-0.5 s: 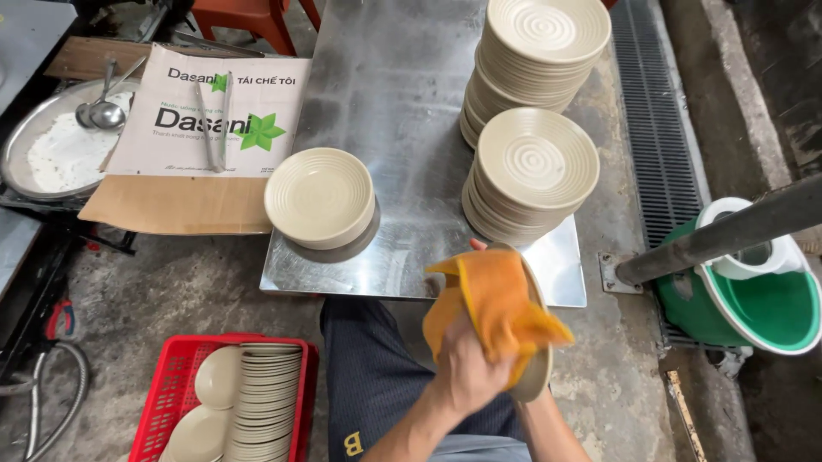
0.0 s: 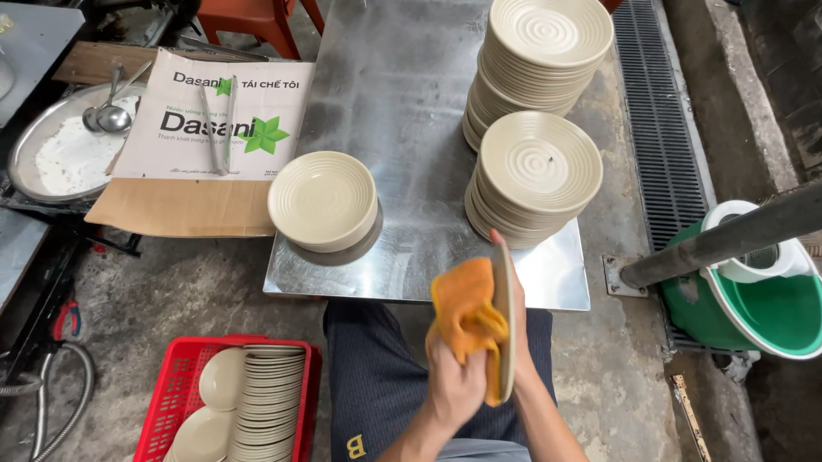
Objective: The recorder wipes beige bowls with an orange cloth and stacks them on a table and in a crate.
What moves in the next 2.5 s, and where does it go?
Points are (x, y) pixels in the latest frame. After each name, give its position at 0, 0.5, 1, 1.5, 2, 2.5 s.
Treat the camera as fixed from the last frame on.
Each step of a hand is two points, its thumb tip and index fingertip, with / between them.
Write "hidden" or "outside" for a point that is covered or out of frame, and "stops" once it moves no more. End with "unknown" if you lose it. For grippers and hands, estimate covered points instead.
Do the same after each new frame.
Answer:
orange cloth: (467, 314) (481, 353) (454, 352) (425, 354) (411, 365) (337, 309)
shallow beige bowl: (503, 321) (513, 261) (535, 151) stops
shallow beige bowl: (322, 196) (322, 196) (322, 196) (322, 196) (327, 189) (415, 249)
left hand: (479, 335)/(484, 328) (461, 323)/(471, 318) (435, 332)/(456, 331) (398, 340)/(412, 324) (373, 351)/(399, 333) (362, 327)/(354, 308)
right hand: (479, 278)/(500, 234) (517, 202)/(535, 176) (562, 120)/(571, 98) (380, 179)/(403, 142) (365, 186)/(373, 172) (472, 248)/(451, 226)

